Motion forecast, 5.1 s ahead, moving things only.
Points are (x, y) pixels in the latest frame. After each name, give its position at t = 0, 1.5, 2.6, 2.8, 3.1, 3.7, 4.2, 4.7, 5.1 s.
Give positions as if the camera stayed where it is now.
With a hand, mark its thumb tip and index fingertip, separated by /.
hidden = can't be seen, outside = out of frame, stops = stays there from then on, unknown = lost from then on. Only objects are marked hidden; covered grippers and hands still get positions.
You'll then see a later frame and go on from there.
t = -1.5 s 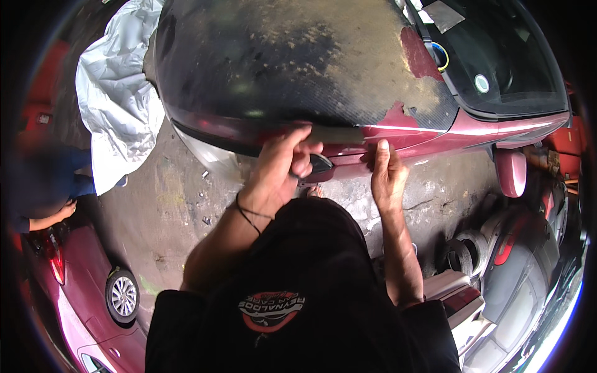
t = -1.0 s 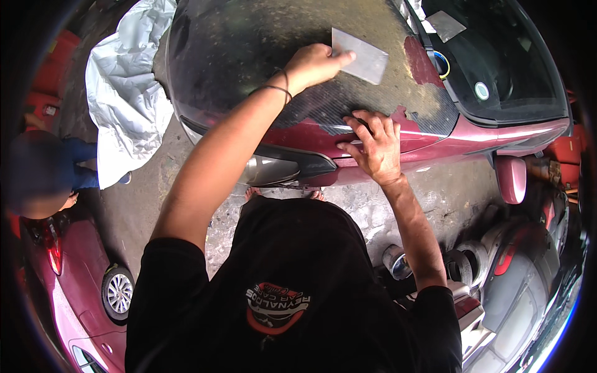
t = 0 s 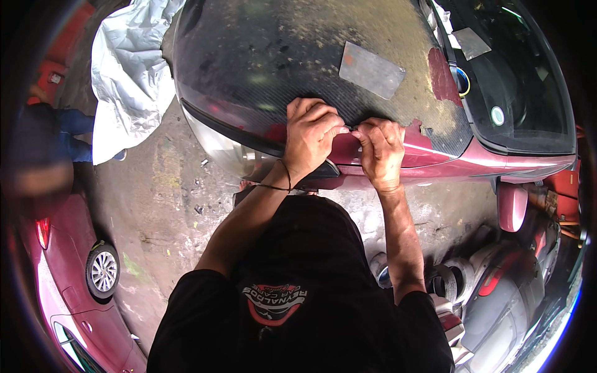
scrap of black carbon-pattern vinyl: (351, 128) (347, 109) (343, 100) (339, 99) (343, 98) (339, 104) (345, 98) outside (432, 146)
left hand: (344, 127)/(341, 125) (344, 105)/(336, 107) (338, 92)/(332, 89) (336, 90)/(328, 88) (332, 89)/(328, 91) (338, 101)/(331, 103) (341, 90)/(338, 93) unknown
right hand: (356, 133)/(361, 129) (356, 105)/(359, 101) (352, 89)/(354, 85) (347, 83)/(349, 81) (341, 102)/(350, 88) (345, 98)/(350, 97) (352, 92)/(356, 88) outside (429, 151)/(426, 103)

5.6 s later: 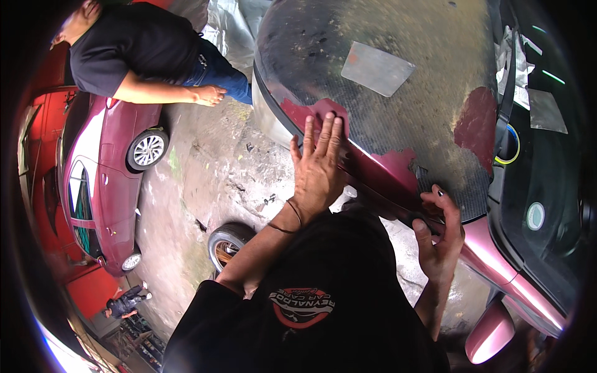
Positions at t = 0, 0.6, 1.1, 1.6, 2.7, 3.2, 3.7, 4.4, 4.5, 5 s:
flat metal scraper blade: (377, 69) (377, 69) (373, 66) (385, 80) (324, 203) (338, 172) (348, 165) (347, 166) (347, 166) (355, 167)
scrap of black carbon-pattern vinyl: (415, 222) (344, 221) (262, 225) (257, 221) (291, 182) hidden hidden hidden hidden hidden
left hand: (338, 165)/(337, 119) (340, 224)/(341, 223) (262, 221)/(252, 218) (250, 217)/(251, 216) (275, 181)/(283, 176) (328, 159)/(336, 158) (336, 151)/(341, 152) (336, 150)/(342, 150) (337, 149)/(343, 152) (344, 154)/(350, 157)
right hand: (412, 222)/(437, 191) (351, 222)/(355, 179) (379, 88)/(389, 41) (390, 111)/(407, 70) (339, 207)/(343, 207) (344, 185)/(336, 181) (360, 174)/(357, 170) (362, 175)/(354, 175) (362, 175)/(353, 176) (376, 172)/(364, 177)

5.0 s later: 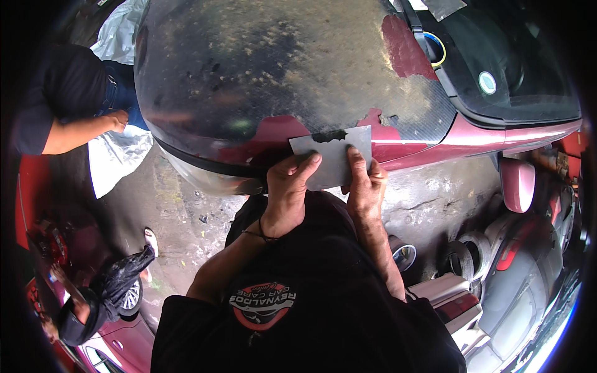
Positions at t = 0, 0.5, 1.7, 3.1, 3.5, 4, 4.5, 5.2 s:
flat metal scraper blade: (331, 159) (324, 169) (333, 167) (335, 150) (361, 167) (396, 94) stops
scrap of black carbon-pattern vinyl: hidden hidden hidden hidden hidden (343, 117) (322, 125) (324, 119)
left hand: (315, 157)/(321, 154) (309, 160)/(312, 158) (316, 158)/(321, 159) (337, 134)/(335, 124) (338, 120)/(334, 114) (339, 118)/(335, 117) (324, 134)/(314, 118) (316, 107)/(311, 111)
right hand: (353, 149)/(345, 161) (342, 165)/(333, 176) (353, 164)/(345, 165) (352, 139)/(348, 149) (385, 157)/(373, 167) (374, 122)/(390, 95) (335, 128)/(334, 112) (329, 106)/(331, 102)

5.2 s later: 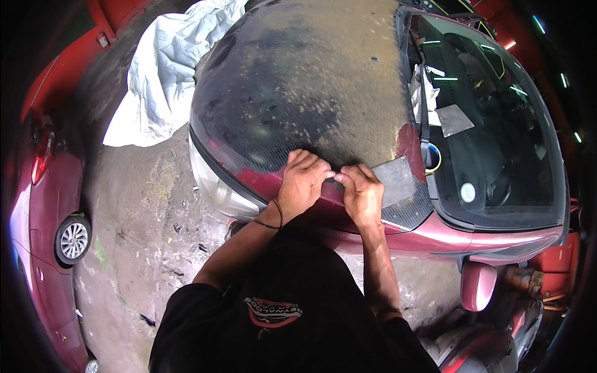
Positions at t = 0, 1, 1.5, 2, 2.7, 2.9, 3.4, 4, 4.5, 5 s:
flat metal scraper blade: (390, 183) (389, 181) (390, 181) (382, 184) (365, 197) (356, 210) (278, 220) (259, 203) (264, 193) (265, 192)
scrap of black carbon-pattern vinyl: (333, 182) (157, 91) hidden hidden hidden hidden hidden hidden hidden hidden
left hand: (332, 170)/(327, 172) (153, 92)/(147, 98) (125, 140)/(124, 131) (234, 193)/(232, 196) (345, 224)/(350, 222) (327, 219)/(333, 219) (260, 217)/(270, 212) (247, 196)/(249, 201) (252, 186)/(255, 187) (254, 187)/(254, 190)
right hand: (340, 174)/(343, 172) (389, 171)/(413, 144) (384, 184)/(408, 155) (367, 198)/(410, 169) (371, 209)/(394, 196) (370, 217)/(367, 218) (282, 229)/(274, 229) (268, 204)/(266, 201) (271, 191)/(265, 194) (274, 189)/(265, 193)

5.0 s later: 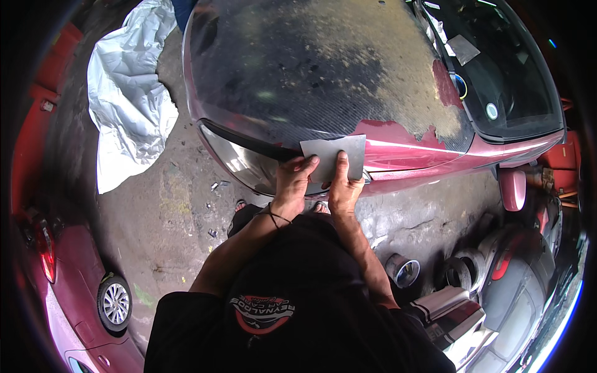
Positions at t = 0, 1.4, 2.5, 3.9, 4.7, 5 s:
flat metal scraper blade: (333, 159) (349, 162) (356, 151) (327, 150) stops
left hand: (317, 157)/(316, 160) (332, 164)/(333, 170) (340, 160)/(343, 161) (307, 139)/(307, 147) (326, 137)/(331, 122) (325, 134)/(327, 128)
right hand: (345, 152)/(332, 159) (360, 156)/(352, 160) (365, 142)/(358, 155) (332, 149)/(323, 152) (342, 140)/(334, 144) (343, 138)/(333, 141)

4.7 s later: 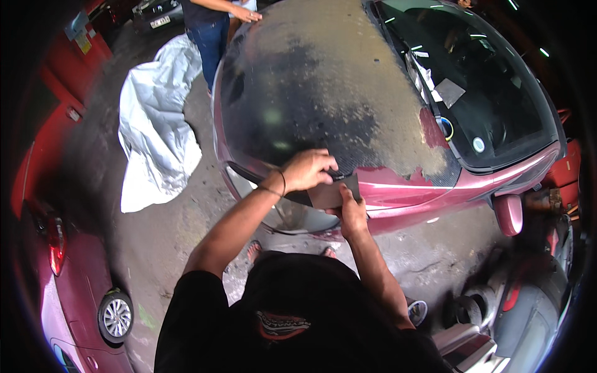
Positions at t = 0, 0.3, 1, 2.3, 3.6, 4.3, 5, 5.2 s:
flat metal scraper blade: (333, 191) (334, 191) (420, 154) (420, 154) (419, 147) (416, 197) (347, 263) (354, 256)
scrap of black carbon-pattern vinyl: hidden (337, 172) (339, 169) (332, 164) (320, 101) (230, 167) hidden hidden
left hand: (330, 181)/(334, 169) (329, 179)/(331, 174) (328, 170)/(328, 169) (327, 157)/(324, 157) (319, 102)/(314, 104) (230, 169)/(231, 170) (185, 227)/(181, 229) (181, 222)/(178, 225)
right hand: (343, 183)/(337, 187) (344, 182)/(336, 185) (384, 170)/(396, 161) (339, 160)/(341, 158) (414, 169)/(432, 139) (432, 212)/(428, 212) (368, 255)/(354, 255) (371, 251)/(359, 248)

